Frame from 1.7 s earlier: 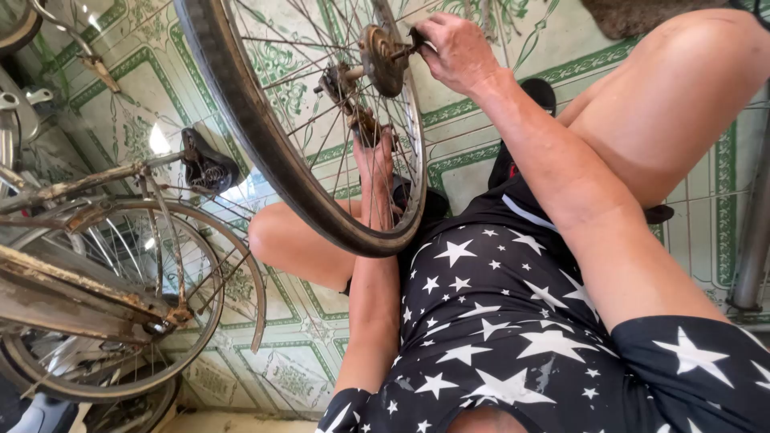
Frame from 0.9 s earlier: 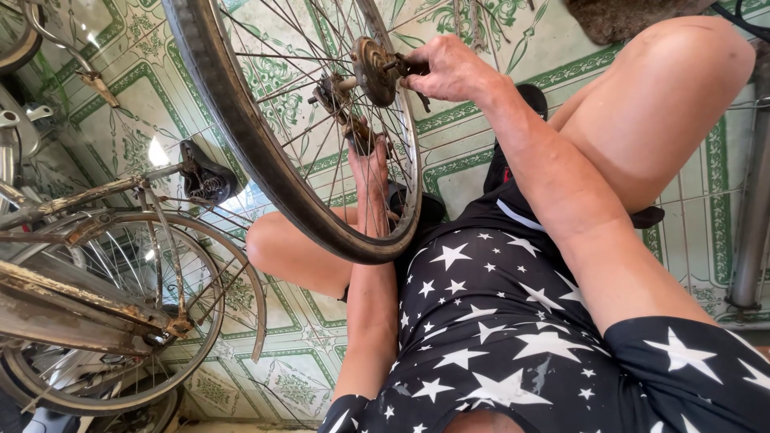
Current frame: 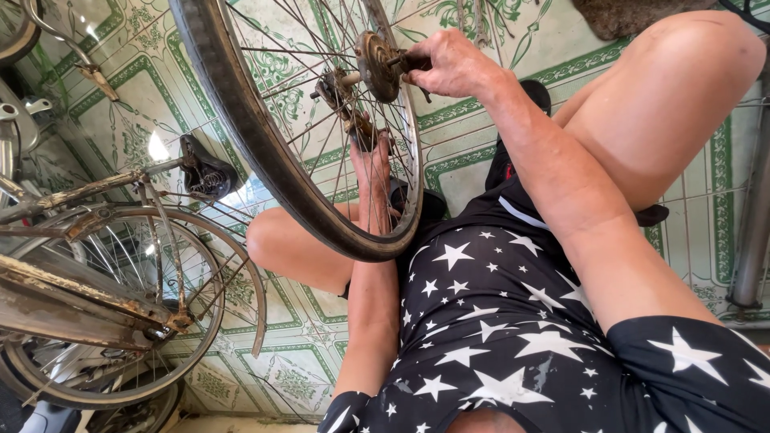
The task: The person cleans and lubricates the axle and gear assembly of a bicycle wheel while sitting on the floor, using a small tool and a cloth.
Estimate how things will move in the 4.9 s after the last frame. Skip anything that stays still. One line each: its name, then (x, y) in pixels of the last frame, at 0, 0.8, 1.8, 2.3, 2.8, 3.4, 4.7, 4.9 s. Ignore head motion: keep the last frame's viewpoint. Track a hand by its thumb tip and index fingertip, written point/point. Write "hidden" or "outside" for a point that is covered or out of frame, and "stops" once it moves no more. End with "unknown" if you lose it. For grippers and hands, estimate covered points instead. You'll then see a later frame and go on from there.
dark open-end wrench: (415, 65) (402, 52) (418, 65) (418, 66) (402, 52) (421, 56) (402, 53) (403, 53)
right hand: (412, 76)/(407, 59) (408, 51)/(398, 34) (414, 75)/(410, 58) (413, 77)/(411, 58) (410, 55)/(402, 34) (422, 66)/(417, 48) (412, 55)/(402, 33) (414, 56)/(402, 33)

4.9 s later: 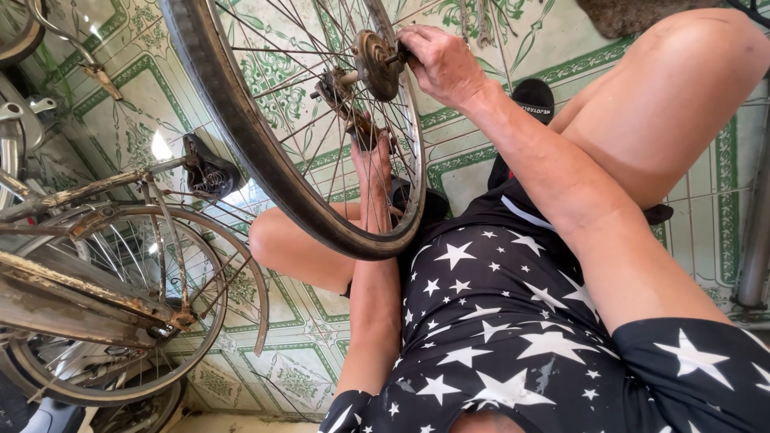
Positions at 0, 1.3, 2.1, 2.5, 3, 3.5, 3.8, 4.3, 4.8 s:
dark open-end wrench: (403, 53) (419, 66) (407, 50) (426, 66) (419, 72) (419, 68) (405, 53) (415, 51) (421, 67)
right hand: (415, 55)/(402, 32) (411, 76)/(409, 59) (415, 56)/(409, 41) (423, 75)/(418, 62) (414, 80)/(412, 61) (410, 79)/(409, 62) (412, 57)/(406, 45) (415, 53)/(413, 41) (417, 76)/(411, 60)

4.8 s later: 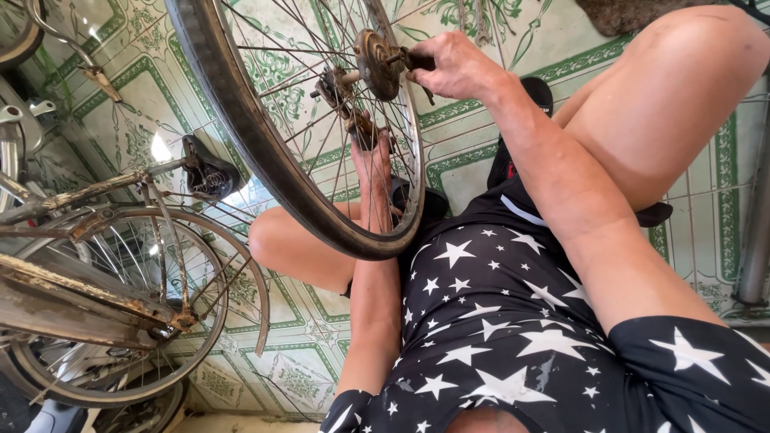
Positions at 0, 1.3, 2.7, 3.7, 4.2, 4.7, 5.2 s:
spoked bicycle wheel: (324, 77) (323, 80) (322, 77) (323, 75) (325, 74) (335, 80) (364, 64)
dark open-end wrench: (420, 65) (424, 46) (409, 51) (424, 49) (422, 58) (427, 42) (429, 41)
left hand: (385, 133)/(368, 114) (384, 133)/(367, 113) (384, 133)/(366, 114) (386, 131)/(368, 111) (386, 130)/(370, 111) (390, 128)/(375, 118) (385, 127)/(390, 118)
right hand: (415, 74)/(410, 58) (425, 53)/(420, 41) (409, 62)/(401, 45) (420, 60)/(417, 38) (417, 71)/(409, 47) (424, 52)/(423, 43) (398, 37)/(403, 44)

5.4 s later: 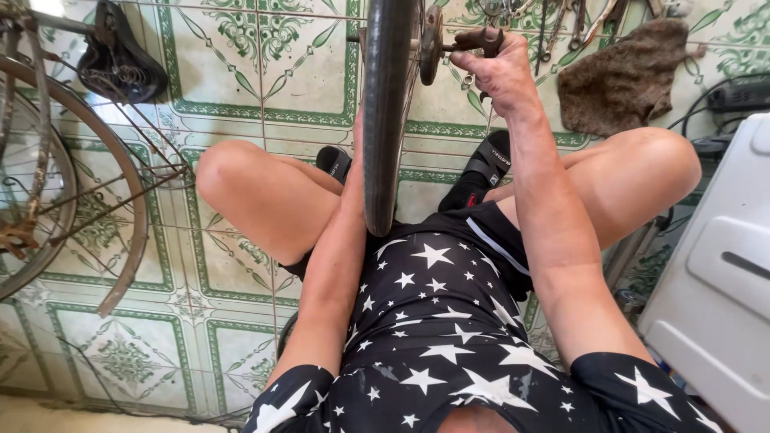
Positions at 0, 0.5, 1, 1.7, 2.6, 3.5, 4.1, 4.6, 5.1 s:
spoked bicycle wheel: (391, 54) (397, 51) (387, 45) (374, 46) (372, 45) (371, 45) (371, 43) (375, 39) (386, 42)
dark open-end wrench: (484, 51) (477, 55) (481, 53) (480, 55) (485, 49) (484, 51) outside outside hidden
locking pliers with black and yellow grip: (364, 90) (368, 75) (371, 87) (373, 102) (373, 98) (371, 98) (368, 100) (377, 103) (378, 100)
left hand: (370, 99)/(382, 93) (390, 98)/(374, 77) (365, 94)/(380, 88) (377, 133)/(379, 119) (380, 136)/(387, 119) (383, 133)/(381, 121) (387, 135)/(378, 131) (388, 115)/(389, 126) (376, 116)/(388, 111)
right hand: (453, 53)/(455, 39) (459, 34)/(457, 48) (458, 40)/(455, 40) (460, 42)/(455, 56) (460, 47)/(458, 44) (458, 49)/(458, 47) outside outside (422, 99)/outside

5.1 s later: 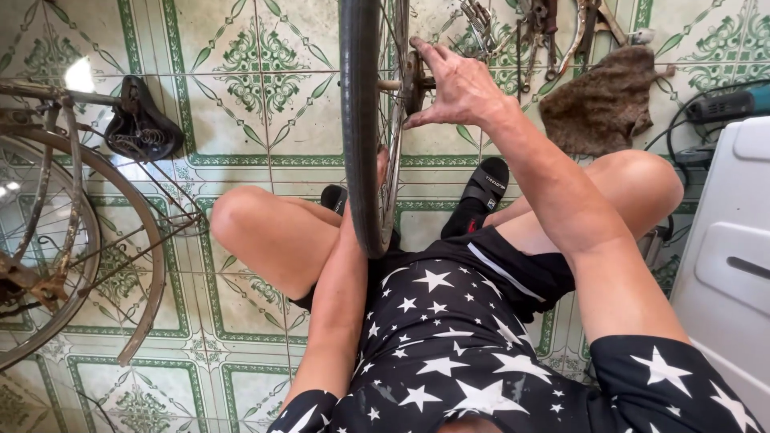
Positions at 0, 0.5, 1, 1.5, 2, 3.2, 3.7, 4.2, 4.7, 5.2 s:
spoked bicycle wheel: (373, 87) (364, 86) (362, 89) (368, 90) (389, 75) (436, 44) (442, 35) (447, 26) (435, 37) (421, 45)
locking pliers with black and yellow grip: (368, 137) (369, 134) (367, 140) (367, 145) hidden (254, 128) (263, 134) (394, 100) (400, 94) (393, 88)
round rusty hub brake cover: (414, 83) (459, 67) (552, 23) hidden hidden hidden hidden hidden hidden hidden
left hand: (368, 152)/(378, 146) (371, 157)/(378, 147) (372, 170)/(374, 154) (371, 185)/(359, 175) (379, 182)/(363, 171) (278, 127)/(275, 126) (291, 132)/(282, 128) (414, 124)/(412, 125) (420, 117)/(417, 112) (423, 104)/(385, 95)
right hand: (408, 132)/(417, 35) (443, 105)/(470, 31) outside outside (480, 21)/outside outside unknown

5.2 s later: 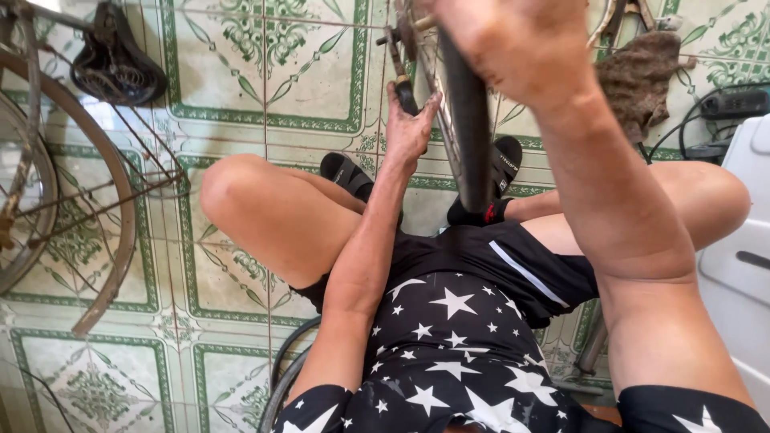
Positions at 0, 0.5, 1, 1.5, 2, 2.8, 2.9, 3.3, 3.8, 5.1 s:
spoked bicycle wheel: (451, 48) (386, 42) (380, 43) (376, 52) (367, 41) (360, 46) (360, 48) (361, 52) (366, 60) (361, 55)
dark open-end wrench: hidden (559, 46) (502, 136) (495, 132) (496, 93) (446, 87) (444, 86) (446, 88) (446, 93) (440, 100)
locking pliers with black and yellow grip: (402, 79) (382, 100) (377, 105) (378, 108) (375, 109) (377, 111) (377, 114) stops
left hand: (434, 101)/(392, 86) (415, 112)/(403, 105) (415, 129)/(382, 103) (405, 133)/(383, 105) (401, 130)/(382, 99) (400, 131)/(383, 113) (400, 132)/(384, 113) (399, 135)/(383, 110) stops
right hand: (428, 4)/(431, 5) (566, 26)/(563, 11) (493, 123)/(488, 112) (491, 123)/(490, 114) (513, 95)/(514, 93) (452, 99)/(444, 87) (449, 98)/(442, 86) (445, 104)/(446, 85) (444, 107)/(444, 87) (438, 120)/(436, 104)

